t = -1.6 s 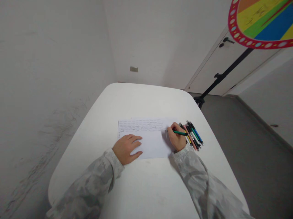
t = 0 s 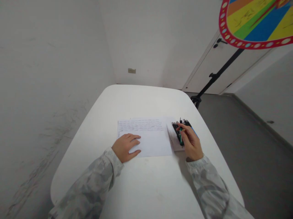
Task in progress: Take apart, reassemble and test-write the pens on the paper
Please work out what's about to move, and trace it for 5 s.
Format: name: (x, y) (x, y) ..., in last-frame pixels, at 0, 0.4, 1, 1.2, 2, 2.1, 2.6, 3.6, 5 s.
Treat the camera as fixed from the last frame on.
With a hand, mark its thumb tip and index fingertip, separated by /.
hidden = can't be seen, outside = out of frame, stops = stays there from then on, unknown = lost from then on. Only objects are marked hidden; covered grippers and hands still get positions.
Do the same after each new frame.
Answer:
green and black pen: (181, 131) (203, 125) (192, 131) (192, 130) (197, 131) (197, 131) (197, 131) (197, 131) hidden
left hand: (139, 150)/(140, 145) (139, 150)/(140, 145) (139, 150)/(141, 143) (139, 149)/(141, 142) (139, 153)/(135, 134) (139, 153)/(135, 134) (139, 153)/(135, 134) (140, 154)/(135, 134) outside
right hand: (180, 134)/(178, 124) (197, 127)/(202, 119) (192, 127)/(191, 124) (192, 127)/(191, 124) (154, 152)/(154, 133) (153, 153)/(152, 134) (153, 152)/(152, 134) (153, 152)/(152, 134) outside

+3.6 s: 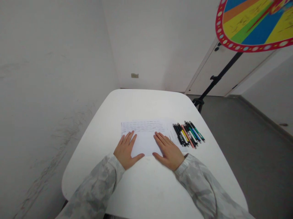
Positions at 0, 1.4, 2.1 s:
left hand: (142, 154)/(137, 134) outside outside
right hand: (154, 152)/(153, 134) outside outside

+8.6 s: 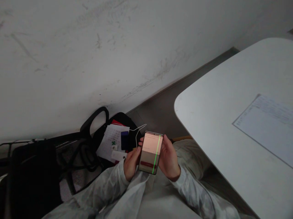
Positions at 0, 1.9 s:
right hand: (163, 134)/(146, 135) (154, 149)/(148, 138)

